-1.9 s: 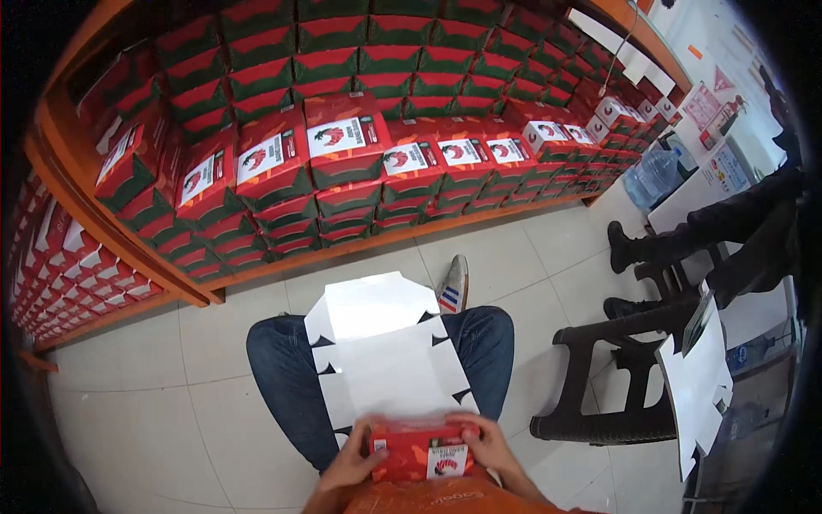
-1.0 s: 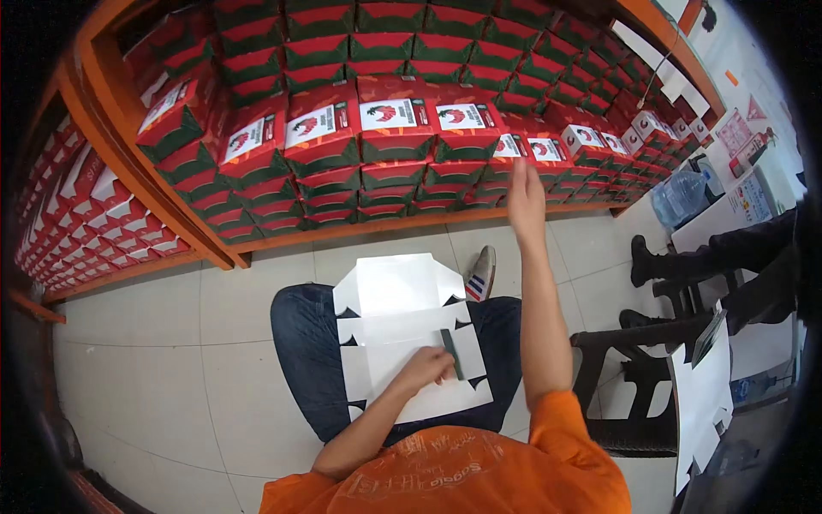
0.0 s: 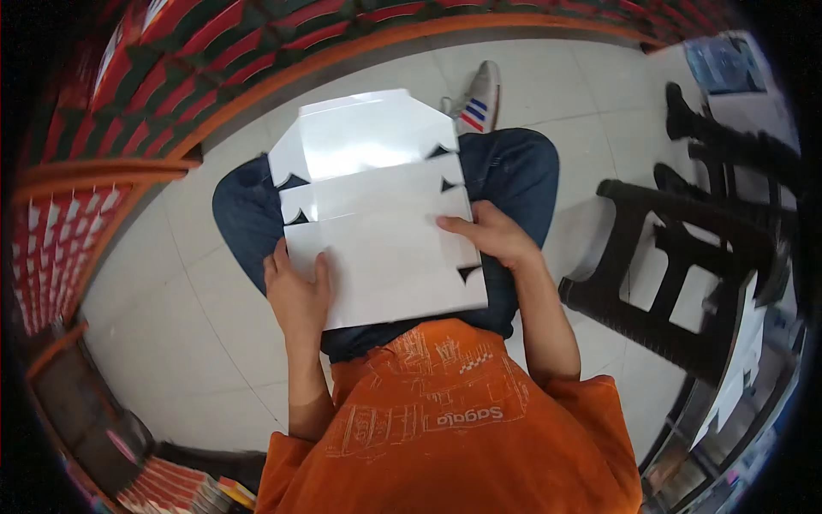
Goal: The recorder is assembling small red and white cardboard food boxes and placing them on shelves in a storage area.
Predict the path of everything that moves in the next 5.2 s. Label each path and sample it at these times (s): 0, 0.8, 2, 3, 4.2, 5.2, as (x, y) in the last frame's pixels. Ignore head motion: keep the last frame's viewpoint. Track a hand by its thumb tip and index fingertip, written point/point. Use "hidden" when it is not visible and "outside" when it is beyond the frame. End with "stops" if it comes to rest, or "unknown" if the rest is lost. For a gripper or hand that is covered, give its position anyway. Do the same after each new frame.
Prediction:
red and green food box: (379, 212) (417, 216) (391, 177) (412, 228) (370, 296) (388, 244)
left hand: (322, 251)/(296, 241) (387, 256)/(334, 237) (476, 302)/(469, 249) (349, 313)/(349, 290) (396, 227)/(399, 202) (371, 273)/(378, 228)
right hand: (447, 217)/(452, 215) (505, 204)/(465, 218) (471, 274)/(489, 255) (478, 268)/(496, 160) (440, 282)/(421, 252) (450, 274)/(425, 195)

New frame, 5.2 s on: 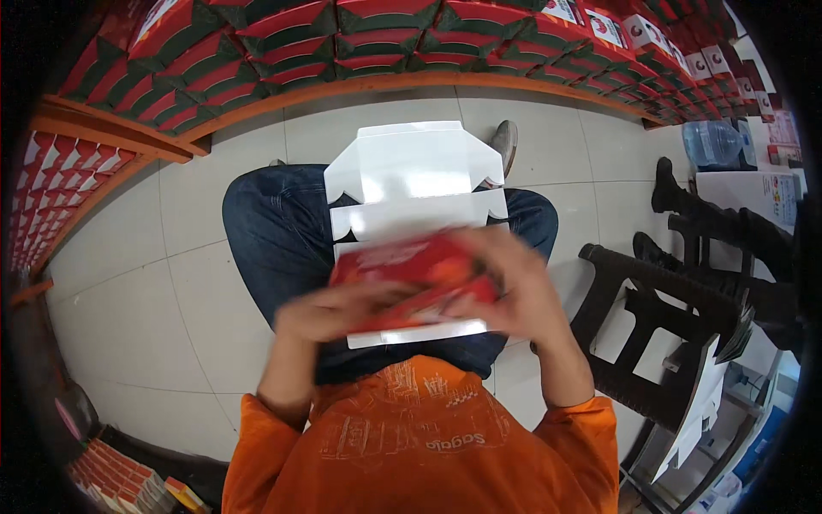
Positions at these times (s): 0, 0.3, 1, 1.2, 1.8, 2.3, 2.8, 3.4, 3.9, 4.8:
red and green food box: (414, 283) (364, 279) (395, 357) (398, 371) (420, 317) (612, 135) outside stops
red and green food box: (414, 193) (414, 193) (414, 193) (414, 193) (414, 193) (414, 193) (429, 238) (429, 242) (435, 330) (464, 270)
left hand: (380, 306)/(392, 264) (347, 359)/(348, 253) (390, 341)/(429, 289) (383, 334)/(424, 313) (381, 345)/(343, 291) (429, 261)/(406, 215) (469, 267)/(458, 244) (472, 325)/(481, 287) (378, 327)/(370, 339) (384, 312)/(389, 306)
right hand: (454, 315)/(446, 242) (457, 260)/(441, 255) (470, 321)/(456, 313) (441, 304)/(445, 300) (453, 337)/(455, 320) (636, 192)/(630, 176) (573, 85)/(551, 92) (470, 323)/(491, 320) (425, 326)/(429, 295) (447, 328)/(452, 303)

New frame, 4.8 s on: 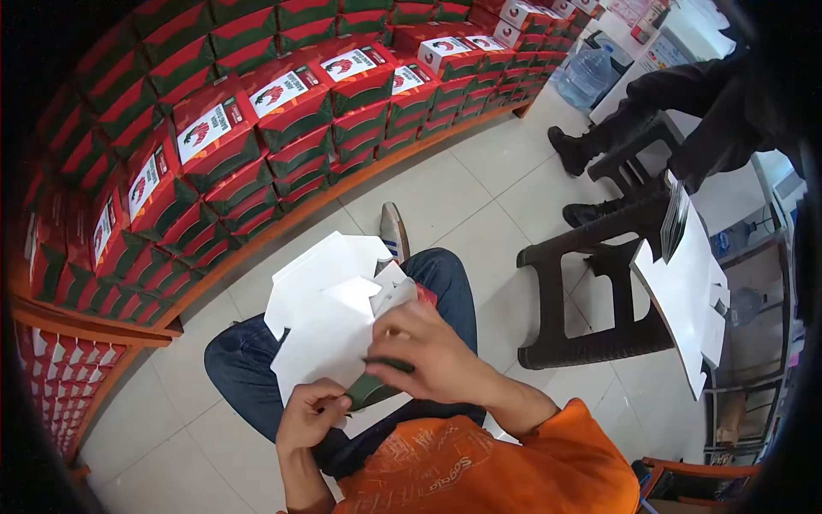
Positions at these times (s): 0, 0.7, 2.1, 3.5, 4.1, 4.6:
red and green food box: (353, 347) (331, 388) (358, 372) (388, 431) (386, 323) (396, 55)
left hand: (348, 401)/(349, 396) (326, 369)/(326, 351) (345, 353)/(328, 333) (368, 420)/(356, 352) (347, 346)/(316, 311) (433, 329)/(401, 302)
right hand: (376, 391)/(367, 373) (377, 397)/(370, 371) (396, 374)/(365, 339) (400, 379)/(392, 375) (439, 315)/(447, 265) (445, 45)/(462, 66)

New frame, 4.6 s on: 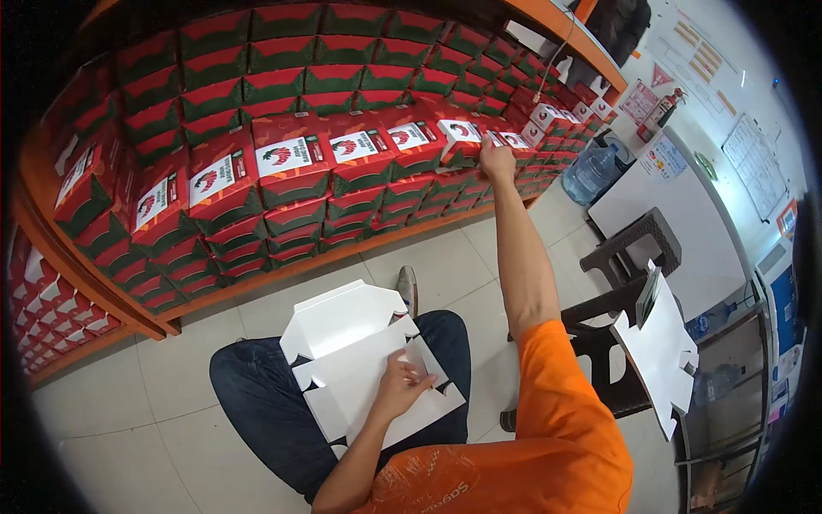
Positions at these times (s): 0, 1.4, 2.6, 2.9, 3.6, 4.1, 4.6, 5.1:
red and green food box: (456, 137) (472, 144) stops
red and green food box: (370, 366) (338, 348) (360, 399) (361, 397) (359, 402) (361, 399) (335, 406) (367, 459)
left hand: (439, 378)/(412, 351) (427, 417)/(416, 382) (369, 450)/(369, 429) (365, 444)/(367, 442) (355, 398)/(359, 390) (381, 413)/(370, 396) (340, 448)/(335, 405) (372, 434)/(361, 378)
right hand: (493, 136)/(501, 156) (426, 396)/(433, 388) (396, 423)/(394, 399) (385, 438)/(373, 424) (387, 420)/(378, 396) (392, 416)/(379, 365) (389, 389)/(382, 385) (403, 416)/(381, 398)

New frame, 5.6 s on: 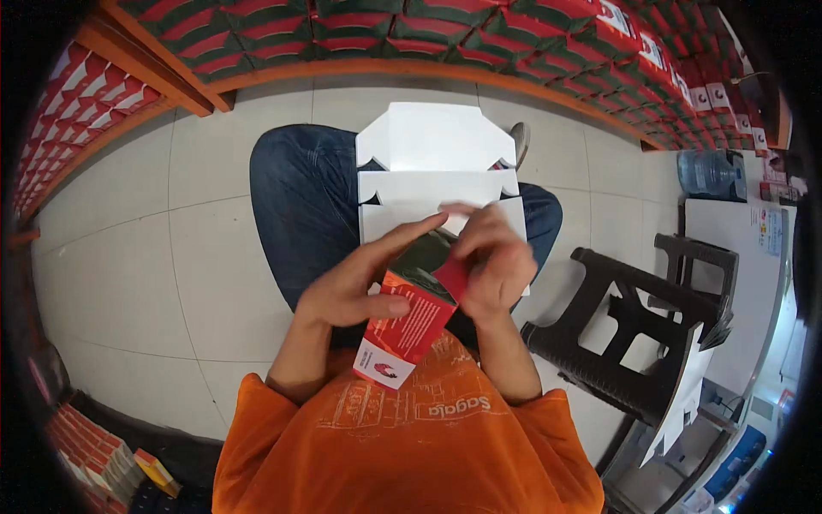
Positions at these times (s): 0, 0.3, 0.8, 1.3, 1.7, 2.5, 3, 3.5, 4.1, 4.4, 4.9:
red and green food box: (411, 308) (379, 205) outside stops
red and green food box: (437, 173) (429, 185) (420, 200) (436, 206) (451, 197) (444, 285) (437, 254) (473, 262) (435, 295) (440, 273) (401, 261)
left hand: (410, 306)/(436, 220) (358, 196)/(394, 140) (506, 237)/(492, 204) (473, 229)/(477, 236) (488, 287)/(486, 248) (413, 301)/(407, 304) (421, 294)/(415, 289) (440, 281)/(444, 260) (443, 260)/(448, 236) (448, 258)/(452, 244) (370, 332)/(374, 252)
right hand: (492, 242)/(464, 232) (445, 241)/(462, 159) outside (515, 286)/(534, 276) (495, 295)/(508, 286) (459, 329)/(463, 263) (496, 309)/(509, 288) (475, 304)/(490, 278) (463, 285)/(465, 250) (464, 299)/(471, 251) (474, 262)/(467, 242)

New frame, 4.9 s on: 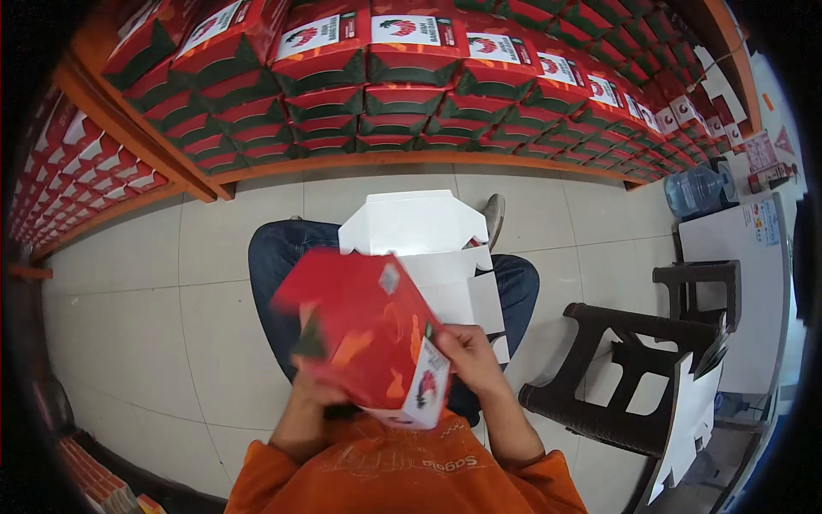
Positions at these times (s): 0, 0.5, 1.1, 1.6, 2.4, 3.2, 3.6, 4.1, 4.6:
red and green food box: (366, 337) (384, 354) (387, 185) (324, 7) hidden hidden hidden hidden hidden
red and green food box: (430, 251) (430, 251) (430, 251) (420, 284) (442, 300) (401, 275) (445, 321) (420, 316) (396, 326)
left hand: (355, 399)/(353, 329) (378, 375)/(393, 290) (360, 260)/(391, 224) (483, 308)/(467, 286) (434, 341)/(438, 324) (460, 349)/(453, 320) (397, 352)/(400, 350) (352, 371)/(352, 357) (392, 363)/(393, 361)
right hand: (442, 331)/(437, 313) (426, 371)/(416, 319) (405, 245)/(423, 180) (478, 168)/(475, 162) (462, 390)/(476, 380) (471, 356)/(481, 329) (466, 314)/(476, 293) (461, 368)/(470, 296) (438, 354)/(442, 333)

